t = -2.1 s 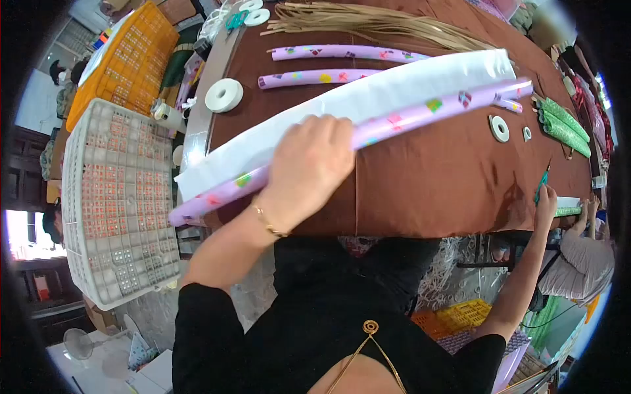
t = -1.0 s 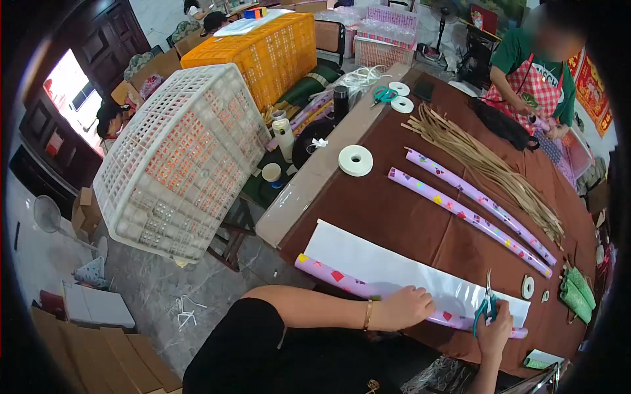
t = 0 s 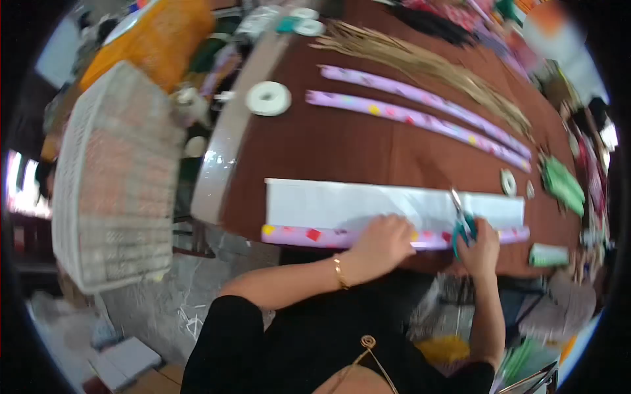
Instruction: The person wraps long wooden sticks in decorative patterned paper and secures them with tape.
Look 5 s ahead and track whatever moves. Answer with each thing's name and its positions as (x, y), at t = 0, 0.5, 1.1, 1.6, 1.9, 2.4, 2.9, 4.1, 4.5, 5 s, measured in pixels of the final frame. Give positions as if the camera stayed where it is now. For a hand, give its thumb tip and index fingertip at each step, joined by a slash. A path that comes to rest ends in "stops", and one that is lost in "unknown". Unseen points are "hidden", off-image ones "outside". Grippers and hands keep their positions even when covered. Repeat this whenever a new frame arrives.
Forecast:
purple patterned wrapping paper roll with white flap: (406, 217) (408, 219) (412, 222) (415, 220) (414, 220) (414, 220) (412, 219) (386, 217) (379, 218) (391, 215)
teal-handled scissors: (461, 222) (447, 224) (464, 226) (464, 223) (463, 221) (468, 223) (469, 219) (352, 148) (354, 139) (354, 139)
left hand: (408, 252)/(410, 234) (409, 249)/(415, 222) (409, 248)/(413, 222) (409, 249)/(414, 222) (410, 249)/(413, 224) (408, 250)/(413, 225) (408, 249)/(414, 224) (323, 246)/(312, 194) stops
right hand: (460, 236)/(472, 223) (452, 240)/(463, 230) (467, 240)/(478, 236) (468, 236)/(477, 233) (467, 233)/(475, 230) (472, 228)/(473, 231) (473, 215)/(467, 231) (367, 161)/(365, 142) (311, 179)/(315, 135) (351, 180)/(366, 138)

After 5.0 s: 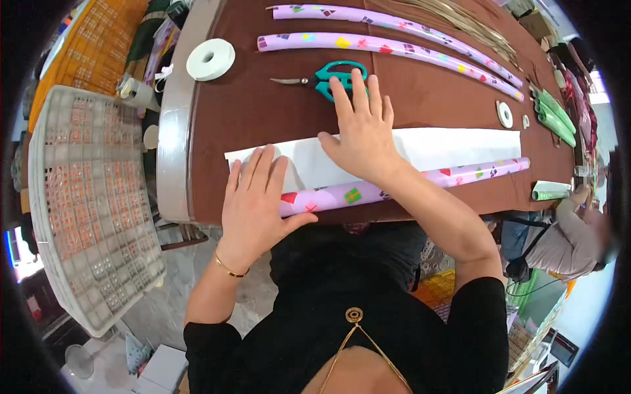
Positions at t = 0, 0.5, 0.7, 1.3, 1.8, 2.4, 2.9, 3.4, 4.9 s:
purple patterned wrapping paper roll with white flap: (386, 167) (388, 165) (391, 155) (382, 161) (379, 162) (377, 166) stops
left hand: (309, 216)/(282, 161) (242, 164)/(227, 154) (239, 147)/(230, 138) (237, 141)/(222, 124) (224, 142)/(226, 130) (234, 155)/(231, 147) (239, 157)/(234, 147) (241, 157)/(237, 149) (237, 161)/(235, 150)
right hand: (330, 132)/(339, 79) (318, 138)/(311, 117) (285, 131)/(276, 110) (252, 134)/(256, 132) (255, 135)/(252, 132) (252, 143)/(249, 139) (250, 135)/(247, 131) (249, 147)/(242, 145) (255, 130)/(254, 127)

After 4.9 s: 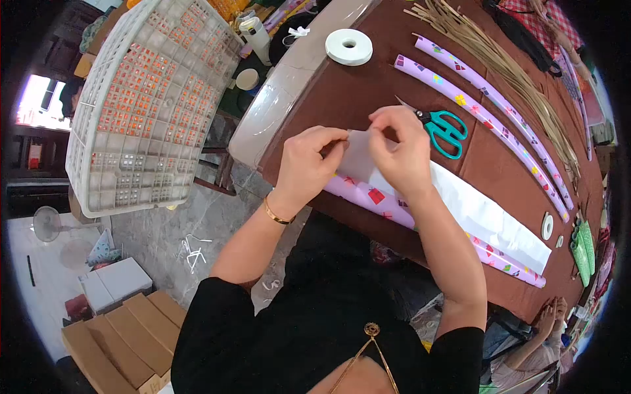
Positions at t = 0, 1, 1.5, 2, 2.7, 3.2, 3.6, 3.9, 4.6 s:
purple patterned wrapping paper roll with white flap: (449, 214) (450, 211) (449, 212) (449, 213) (449, 214) (464, 216) (464, 220) (452, 214) (469, 226)
white tape backing strip: hidden hidden hidden hidden hidden hidden (501, 206) (555, 303) hidden
left hand: (343, 145)/(346, 135) (348, 132)/(345, 126) (331, 115)/(342, 113) (337, 119)/(346, 122) (333, 108)/(344, 114) (378, 180)/(382, 146) (378, 182)/(382, 164) (355, 172)/(362, 156) (423, 180)/(434, 162)
right hand: (374, 131)/(376, 128) (364, 137)/(361, 131) (370, 130)/(366, 126) (372, 130)/(368, 128) (374, 130)/(370, 127) (389, 126)/(389, 126) (534, 221)/(533, 222) (556, 341)/(551, 339) (550, 256)/(553, 250)

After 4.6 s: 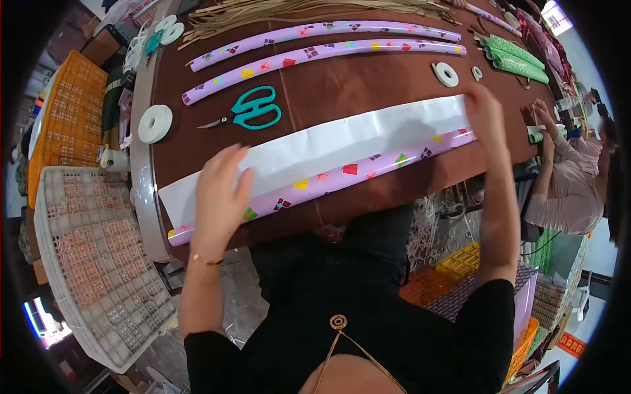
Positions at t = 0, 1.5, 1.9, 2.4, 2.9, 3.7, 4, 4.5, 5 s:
purple patterned wrapping paper roll with white flap: (330, 160) (350, 156) (348, 156) (347, 158) (353, 153) (320, 168) (344, 163) (394, 156) (397, 153)
white tape backing strip: hidden hidden hidden (411, 94) (566, 123) hidden hidden hidden hidden
left hand: (248, 170)/(242, 150) (345, 124)/(345, 119) (343, 121)/(345, 119) (343, 121)/(342, 117) (342, 121)/(344, 117) (341, 124)/(333, 111) (347, 106)/(337, 98) (467, 123)/(464, 110) (475, 114)/(471, 111)
right hand: (466, 95)/(464, 87) (364, 118)/(364, 113) (360, 122)/(357, 116) (428, 84)/(429, 83) (587, 122)/(587, 127) (450, 159)/(444, 144) (456, 171)/(450, 159) (488, 121)/(489, 114) (482, 122)/(477, 120)

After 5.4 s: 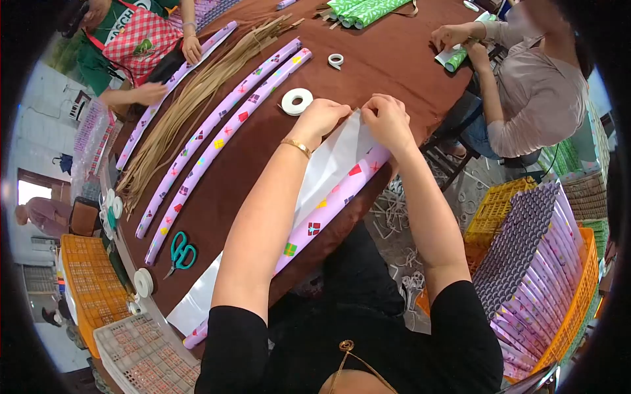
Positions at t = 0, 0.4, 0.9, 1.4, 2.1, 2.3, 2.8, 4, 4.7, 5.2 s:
purple patterned wrapping paper roll with white flap: (284, 227) (286, 224) (286, 225) (286, 224) (282, 227) (281, 228) (278, 240) (216, 299) (205, 311) (194, 318)
long thin brown strip: hidden hidden hidden hidden hidden hidden hidden hidden (163, 151) (138, 268)
left hand: (347, 107)/(352, 117) (353, 103)/(355, 111) (359, 108)/(356, 115) (352, 107)/(354, 120) (345, 128)/(340, 133) (331, 141)/(327, 146) (264, 281)/(250, 260) (228, 327)/(206, 313) (213, 320)/(197, 313) (190, 317)/(178, 306)
right hand: (364, 112)/(365, 112) (364, 110)/(366, 110) (366, 106)/(366, 109) (365, 107)/(367, 109) (366, 107)/(367, 110) (365, 106)/(368, 108) (363, 105)/(369, 105) (164, 154)/(167, 149) (109, 144)/(112, 134) (160, 295)/(161, 290)

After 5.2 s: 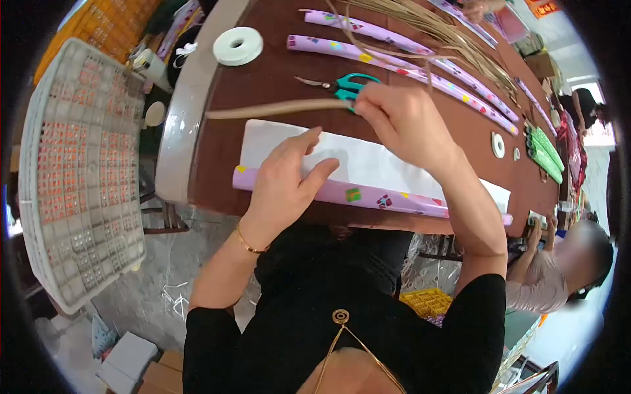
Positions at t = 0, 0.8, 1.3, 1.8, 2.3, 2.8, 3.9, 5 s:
purple patterned wrapping paper roll with white flap: (373, 177) (363, 185) (350, 178) (349, 173) stops
long thin brown strip: (419, 67) (421, 74) (410, 71) (391, 71) (392, 73) (390, 71) (349, 58) (389, 73)
left hand: (328, 160)/(319, 130) (308, 133)/(311, 137) (287, 160)/(267, 140) (286, 166)/(265, 140) (278, 164)/(264, 144) stops
right hand: (363, 104)/(367, 102) (324, 128)/(325, 128) (321, 121)/(320, 121) (292, 131)/(291, 132) (293, 129)/(295, 129) (295, 130)/(295, 129) (275, 114)/(281, 121) (287, 123)/(295, 129)

